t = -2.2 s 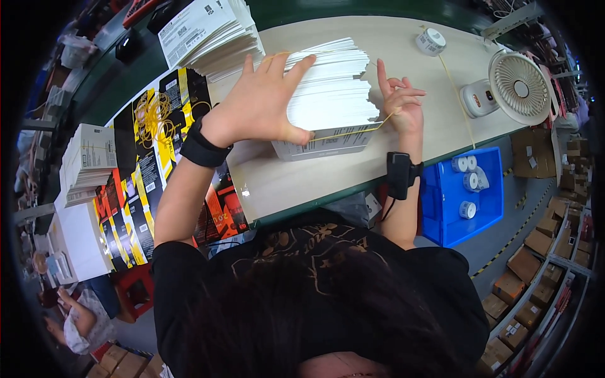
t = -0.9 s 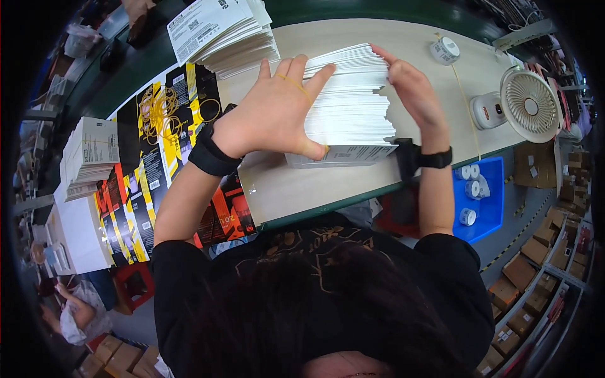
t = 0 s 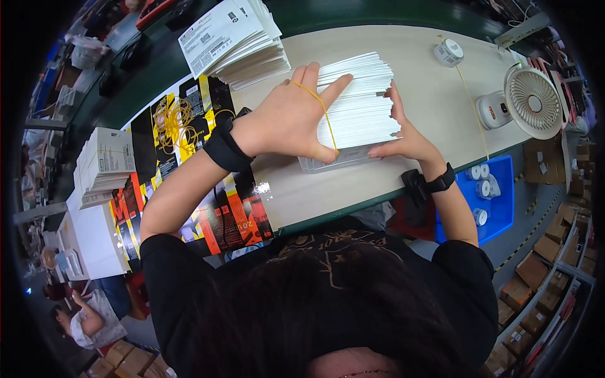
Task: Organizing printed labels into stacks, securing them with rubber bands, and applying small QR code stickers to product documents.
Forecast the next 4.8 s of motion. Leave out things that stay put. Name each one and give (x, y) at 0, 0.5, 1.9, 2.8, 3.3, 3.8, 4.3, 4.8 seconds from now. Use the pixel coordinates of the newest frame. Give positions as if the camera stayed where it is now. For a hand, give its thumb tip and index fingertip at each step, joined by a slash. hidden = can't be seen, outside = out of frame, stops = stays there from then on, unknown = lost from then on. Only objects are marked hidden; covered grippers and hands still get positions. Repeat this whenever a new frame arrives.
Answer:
thick stack of white printed labels: (352, 112) (343, 109) (338, 113) (348, 114) (345, 115) (334, 102) (347, 115) (346, 116)
thin stack of white printed labels: hidden hidden hidden (339, 186) (421, 125) (413, 123) stops
yellow rubber band: (322, 106) (316, 109) (319, 110) (315, 111) (321, 107) (317, 110) (364, 115) (363, 122)
left hand: (323, 151)/(347, 77) (319, 153)/(343, 75) (329, 152)/(335, 70) (341, 148)/(336, 72) (330, 146)/(345, 71) (325, 143)/(347, 73) (333, 142)/(348, 72) (330, 142)/(348, 72)
right hand: (367, 153)/(388, 79) (382, 146)/(379, 75) (363, 168)/(359, 134) (373, 177)/(374, 167) (436, 121)/(437, 106) (326, 138)/(339, 134) (416, 37)/(402, 40) (409, 67)/(387, 61)

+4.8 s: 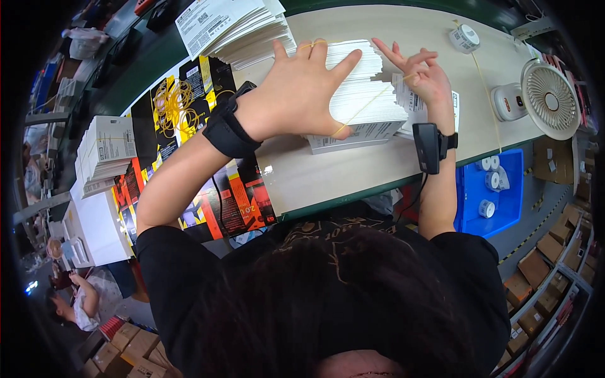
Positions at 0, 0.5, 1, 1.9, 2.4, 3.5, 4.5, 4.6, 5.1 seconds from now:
thick stack of white printed labels: (355, 97) (353, 98) (355, 98) (353, 98) hidden (350, 96) (277, 104) (273, 106) (266, 122)
yellow rubber band: (373, 104) (391, 119) (373, 127) (380, 122) (360, 45) (374, 99) (241, 152) (240, 161) (243, 159)
right hand: (423, 50)/(400, 42) (465, 85)/(444, 72) (422, 78)/(412, 74) (386, 48)/(380, 52) (402, 43)/(400, 42) (393, 54)/(370, 50) (338, 92)/(313, 58) (323, 86)/(312, 51) (281, 160)/(240, 90)

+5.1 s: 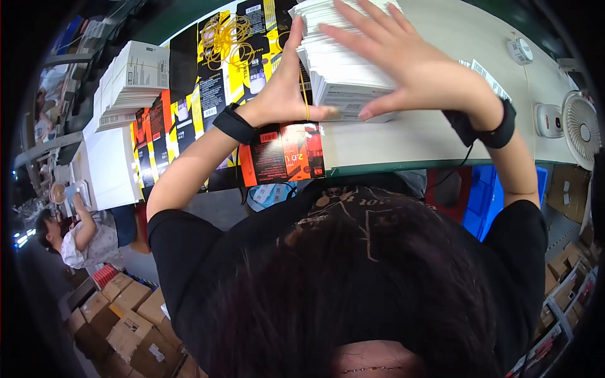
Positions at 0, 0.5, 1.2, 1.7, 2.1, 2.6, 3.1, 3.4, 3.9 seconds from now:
thick stack of white printed labels: (345, 64) (362, 54) (374, 64) (373, 65) (376, 72) (373, 66) (395, 78) (388, 77) (384, 82)
yellow rubber band: (305, 99) (311, 101) (320, 104) (319, 104) (325, 106) (355, 60) (388, 77) (391, 82) (391, 92)
left hand: (333, 114)/(298, 22) (333, 119)/(315, 29) (343, 121)/(316, 30) (344, 122)/(315, 32) (351, 127)/(323, 26) (364, 107)/(409, 22) (379, 114)/(431, 53) (381, 107)/(430, 41) (387, 106)/(427, 27)
right hand: (359, 104)/(329, 24) (397, 42)/(371, 5) (415, 10)/(390, 9) (392, 10)/(370, 15) (406, 27)/(383, 34) (406, 28)/(385, 29) (491, 56)/(475, 33) (405, 92)/(415, 80) (400, 78)/(398, 75)

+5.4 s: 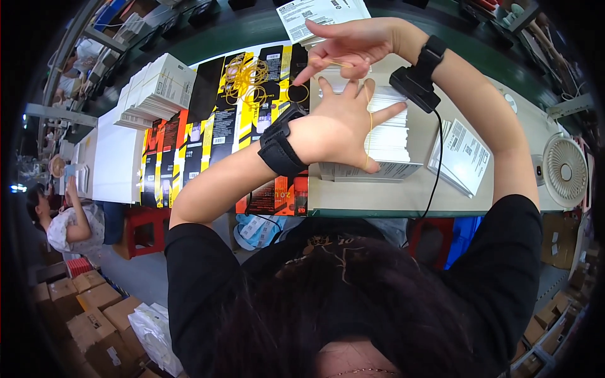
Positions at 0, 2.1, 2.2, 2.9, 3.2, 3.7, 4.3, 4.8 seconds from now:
yellow rubber band: (367, 99) (398, 176) (396, 176) (392, 170) stops
left hand: (370, 162)/(402, 105) (364, 156)/(400, 109) (364, 156)/(401, 109) (370, 158)/(399, 109) (368, 153)/(396, 102) (368, 153)/(394, 101) (363, 152)/(394, 101) (367, 154)/(382, 92)
right hand: (306, 25)/(333, 68) (419, 189)/(409, 111) (414, 188)/(406, 111) (394, 172)/(394, 107) (387, 173)/(389, 101) (388, 167)/(394, 96) (392, 159)/(398, 91) (407, 155)/(383, 78)

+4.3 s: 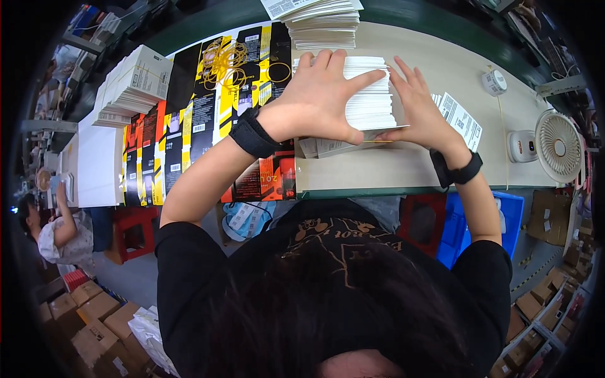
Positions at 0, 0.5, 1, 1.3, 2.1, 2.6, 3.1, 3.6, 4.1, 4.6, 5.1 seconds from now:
thick stack of white printed labels: (361, 104) (364, 103) (349, 105) (339, 101) (334, 105) (335, 103) (334, 104) (333, 105) (336, 103) (340, 118) (339, 98)
yellow rubber band: (376, 141) (381, 141) (363, 148) (352, 146) (346, 157) (344, 145) (343, 144) (344, 145) (346, 145) (413, 104) (387, 124)
left hand: (351, 127)/(382, 73) (356, 129)/(368, 65) (336, 148)/(321, 64) (334, 143)/(281, 70) (313, 178)/(299, 162) (314, 144)/(269, 77) (305, 93)/(303, 50) (293, 68)/(305, 71) (318, 59)/(318, 59) (348, 83)/(354, 52) (405, 146)/(407, 136)
right hand: (382, 134)/(385, 64) (397, 130)/(369, 50) (391, 127)/(333, 59) (392, 124)/(332, 66) (387, 120)/(327, 74) (386, 120)/(332, 72) (384, 128)/(335, 67) (385, 126)/(338, 63) (386, 128)/(339, 64) (384, 129)/(344, 75) (375, 127)/(340, 75)

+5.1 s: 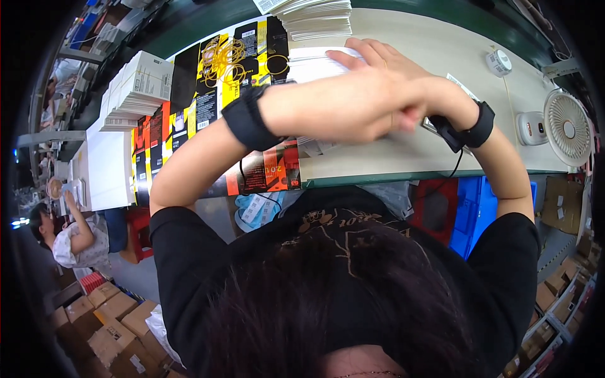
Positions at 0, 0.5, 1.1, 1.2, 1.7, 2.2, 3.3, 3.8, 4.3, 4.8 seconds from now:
thick stack of white printed labels: (336, 85) (337, 93) (346, 95) (353, 97) (352, 86) (352, 80) (331, 77) (330, 74) (406, 72) (414, 7)
yellow rubber band: (386, 106) (355, 129) hidden hidden hidden hidden (383, 80) stops
left hand: (401, 127)/(403, 117) (299, 132)/(282, 139) (350, 138)/(336, 65) (351, 133)/(361, 54) (340, 120)/(369, 46) (339, 96)/(358, 27) (300, 139)/(287, 52) (297, 139)/(284, 56) (377, 85)/(367, 28) outside/(405, 0)
right hand: (375, 112)/(334, 62) (376, 109)/(342, 55) (393, 109)/(342, 47) (392, 109)/(345, 48) (374, 120)/(381, 51) (363, 110)/(396, 70) (382, 107)/(389, 30) (386, 42)/(378, 27) (449, 29)/(414, 27) outside/(419, 3)

